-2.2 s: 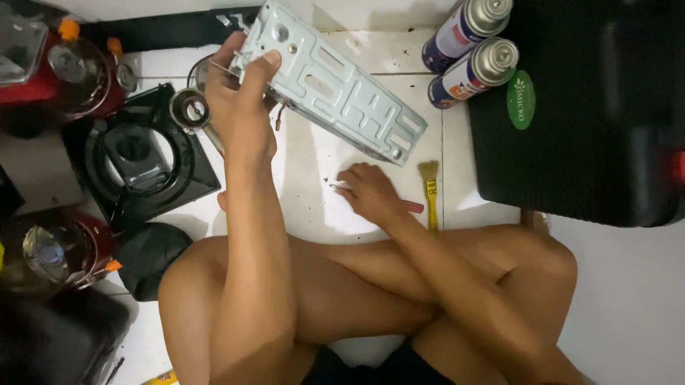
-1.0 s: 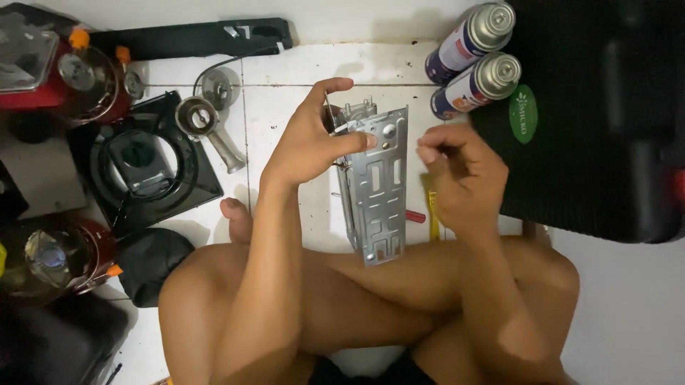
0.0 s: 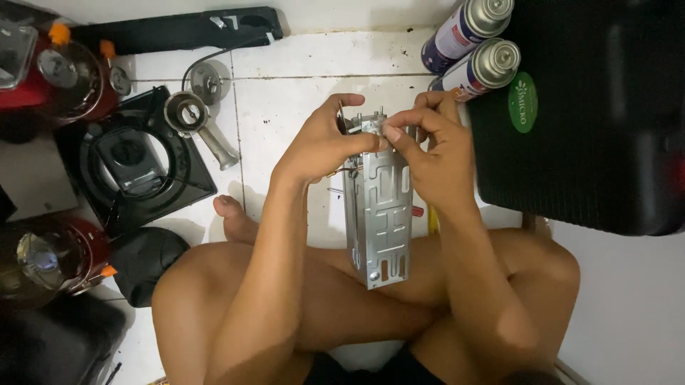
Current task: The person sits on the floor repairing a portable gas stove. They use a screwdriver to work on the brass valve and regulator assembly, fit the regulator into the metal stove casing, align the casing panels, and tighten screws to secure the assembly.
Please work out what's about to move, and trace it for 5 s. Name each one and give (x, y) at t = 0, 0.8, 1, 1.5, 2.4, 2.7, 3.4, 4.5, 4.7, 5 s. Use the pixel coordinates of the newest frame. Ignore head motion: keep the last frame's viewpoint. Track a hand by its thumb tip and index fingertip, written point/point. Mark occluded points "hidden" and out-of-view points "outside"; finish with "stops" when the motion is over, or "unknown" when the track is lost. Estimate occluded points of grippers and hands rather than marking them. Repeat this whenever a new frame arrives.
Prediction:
silver metal stove casing with regulator: (380, 201) (382, 199) (382, 199) (369, 182) (363, 189) (363, 199) (362, 198) (358, 195) (353, 192) (343, 188)
red-handled screwdriver: (415, 211) (415, 211) (415, 211) (415, 211) (498, 134) (503, 152) (475, 166) (466, 165) (457, 169) (455, 161)
left hand: (376, 143)/(361, 105) (376, 137)/(358, 107) (375, 137)/(354, 108) (350, 112)/(331, 89) (344, 126)/(339, 103) (352, 138)/(344, 112) (363, 142)/(344, 116) (361, 137)/(336, 114) (355, 139)/(327, 109) (350, 143)/(318, 106)
right hand: (388, 129)/(388, 129) (381, 121)/(422, 103) (379, 123)/(412, 106) (419, 173)/(420, 152) (507, 155)/(546, 137) (527, 165)/(552, 154) (484, 182)/(503, 167) (459, 178)/(494, 165) (456, 174)/(488, 179) (462, 168)/(485, 162)

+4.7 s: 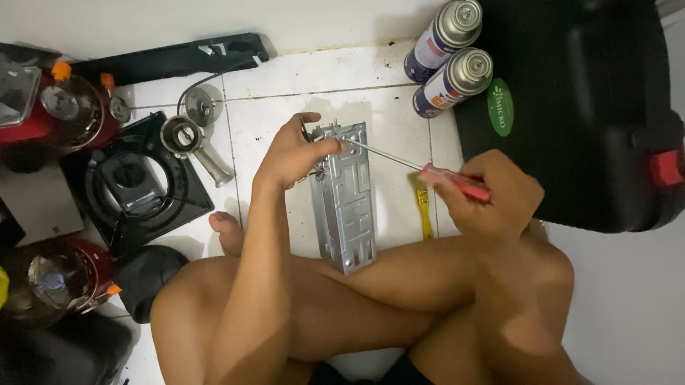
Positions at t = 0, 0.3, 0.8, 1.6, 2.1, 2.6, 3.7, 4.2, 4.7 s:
silver metal stove casing with regulator: (344, 198) (333, 195) (328, 195) (328, 193) (329, 188) (334, 186) (364, 184) (361, 192) (336, 190)
red-handled screwdriver: (422, 169) (419, 162) (418, 163) (414, 166) (415, 167) (424, 176) (424, 146) (415, 147) (399, 153)
left hand: (342, 148)/(316, 121) (336, 151)/(307, 119) (338, 151)/(307, 118) (332, 152)/(309, 116) (330, 151)/(310, 112) (337, 152)/(314, 109) (357, 153)/(336, 93) (357, 168)/(332, 102) (336, 163)/(280, 103)
right hand: (432, 175)/(462, 179) (438, 169)/(459, 163) (441, 169)/(458, 168) (436, 180)/(449, 167) (438, 169)/(442, 164) (449, 191)/(452, 184) (378, 183)/(400, 195) (373, 192)/(398, 205) (410, 181)/(399, 194)

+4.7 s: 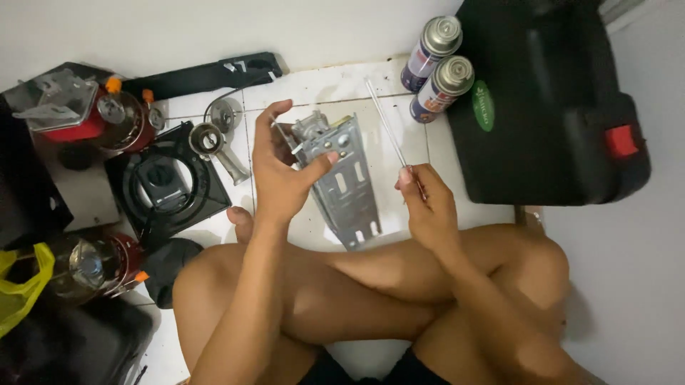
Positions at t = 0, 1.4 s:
silver metal stove casing with regulator: (338, 180) (315, 164)
red-handled screwdriver: (397, 150) (382, 188)
left hand: (338, 155)/(290, 103) (317, 145)/(270, 101)
right hand: (405, 173)/(396, 186) (398, 206)/(393, 197)

